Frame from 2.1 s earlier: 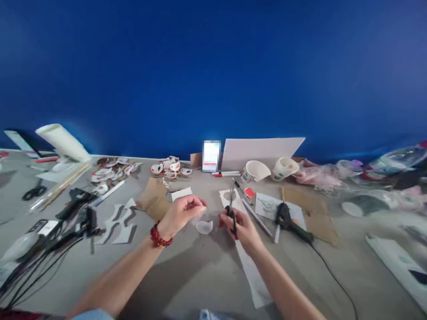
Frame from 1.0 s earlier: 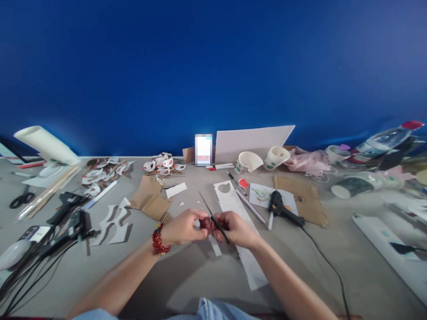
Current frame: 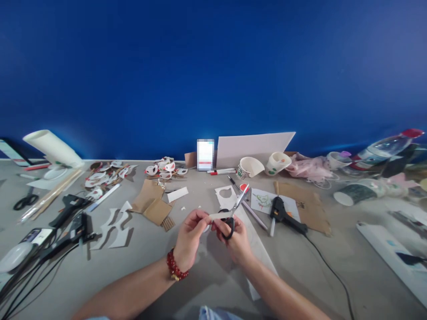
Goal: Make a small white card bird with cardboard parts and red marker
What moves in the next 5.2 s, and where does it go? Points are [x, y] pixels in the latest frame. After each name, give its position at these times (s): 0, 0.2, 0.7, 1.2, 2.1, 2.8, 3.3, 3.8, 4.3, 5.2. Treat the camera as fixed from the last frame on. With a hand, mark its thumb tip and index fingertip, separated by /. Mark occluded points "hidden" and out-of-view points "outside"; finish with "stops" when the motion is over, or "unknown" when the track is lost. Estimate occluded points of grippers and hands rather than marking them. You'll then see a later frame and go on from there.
black-handled scissors: [232, 216] [231, 217] [230, 217] [230, 213] [223, 214] [209, 229] [208, 227] [208, 227] [208, 226] [210, 223]
narrow white card strip: [220, 215] [219, 216] [219, 217] [221, 216] [209, 202] [207, 199] stops
left hand: [209, 217]/[208, 224] [211, 218]/[209, 227] [210, 220]/[209, 228] [211, 218]/[211, 226] [202, 208]/[202, 215] [203, 211]/[203, 216] [202, 211]/[203, 214] [201, 212]/[202, 213] [201, 211]/[202, 214] [201, 207]/[202, 210]
right hand: [215, 218]/[217, 226] [215, 219]/[217, 229] [214, 220]/[216, 230] [216, 222]/[220, 229] [219, 218]/[214, 226] [204, 235]/[204, 242] [199, 237]/[206, 243] [199, 236]/[207, 246] [200, 235]/[209, 244] [204, 231]/[215, 243]

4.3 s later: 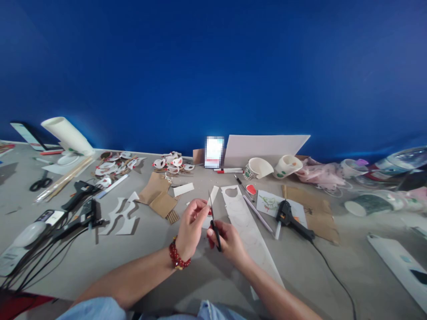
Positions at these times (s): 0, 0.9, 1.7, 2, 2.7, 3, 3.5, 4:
black-handled scissors: [213, 223] [216, 220] [218, 221] [218, 221] [219, 223] [235, 215] [226, 218] [239, 211]
narrow white card strip: [213, 196] [215, 196] [216, 201] [216, 201] [204, 185] [207, 192] [213, 205] [219, 218]
left hand: [208, 207]/[209, 210] [208, 204]/[209, 206] [207, 204]/[208, 207] [207, 203]/[208, 206] [197, 190]/[197, 193] [211, 211]/[211, 215] [214, 220]/[216, 226] [219, 217]/[217, 221]
right hand: [205, 231]/[213, 241] [210, 228]/[219, 240] [212, 230]/[225, 239] [211, 231]/[224, 239] [214, 236]/[219, 241] [227, 220]/[225, 213] [225, 224]/[224, 222] [223, 218]/[226, 216]

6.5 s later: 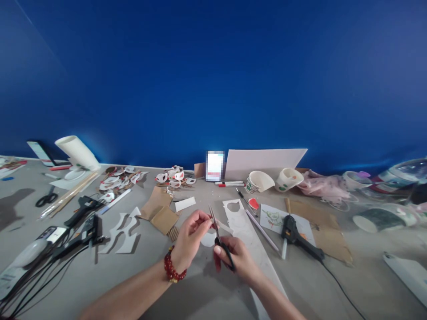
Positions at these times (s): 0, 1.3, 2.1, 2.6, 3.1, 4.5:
right hand: [214, 246]/[219, 262] [214, 247]/[224, 263] [213, 250]/[225, 262] [214, 251]/[224, 263] [213, 250]/[225, 263] [216, 241]/[213, 240]

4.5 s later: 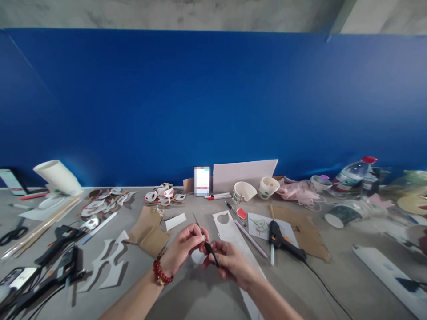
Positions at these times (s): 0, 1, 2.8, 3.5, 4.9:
black-handled scissors: [207, 244] [201, 220] [201, 218] [201, 218] [207, 218]
left hand: [205, 236]/[200, 242] [193, 223]/[192, 228] [183, 266]/[184, 270] [187, 264]/[189, 266] [195, 226]/[193, 230]
right hand: [207, 254]/[205, 254] [207, 219]/[207, 224] unknown

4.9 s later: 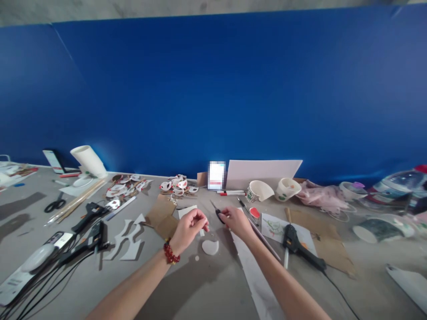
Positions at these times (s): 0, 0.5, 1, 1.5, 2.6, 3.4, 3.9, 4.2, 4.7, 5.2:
black-handled scissors: [219, 213] [217, 223] [220, 219] [218, 243] [219, 244] [216, 224] stops
tiny white card disc: [206, 222] [213, 229] [212, 229] [210, 224] [211, 225] [208, 250] [206, 263] stops
left hand: [207, 218]/[205, 223] [215, 232]/[212, 234] [213, 228]/[211, 231] [210, 223]/[208, 227] [212, 224]/[209, 227] [204, 252]/[204, 257] [206, 256]/[205, 262] [206, 262]/[208, 260] [207, 261]/[204, 260] [200, 248]/[203, 244]
right hand: [219, 215]/[221, 217] [219, 233]/[220, 224] [220, 231]/[223, 224] [219, 250]/[220, 257] [217, 251]/[225, 258] [221, 231]/[224, 224] [218, 228]/[220, 222] [219, 229]/[220, 224] [219, 234]/[218, 232] [213, 253]/[209, 247]

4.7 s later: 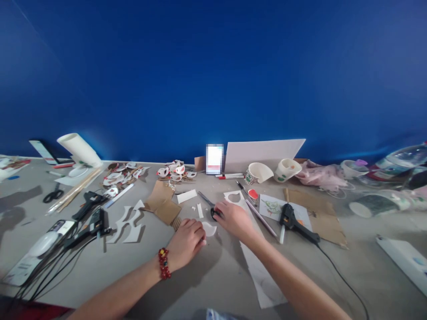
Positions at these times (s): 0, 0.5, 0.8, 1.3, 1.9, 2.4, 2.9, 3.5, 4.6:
left hand: [207, 240]/[205, 240] [200, 229]/[203, 225] [204, 232]/[205, 224] [194, 215]/[195, 222] [185, 205]/[186, 209] [192, 214]/[196, 215] [192, 216]/[194, 218] [191, 219]/[192, 226] [172, 202]/[173, 208]
right hand: [218, 215]/[218, 214] [213, 233]/[208, 228] [213, 232]/[208, 225] [228, 223]/[225, 227] [236, 225]/[233, 226] [233, 226]/[229, 228] [232, 227]/[229, 227] [232, 228]/[229, 228] [243, 233]/[237, 230]

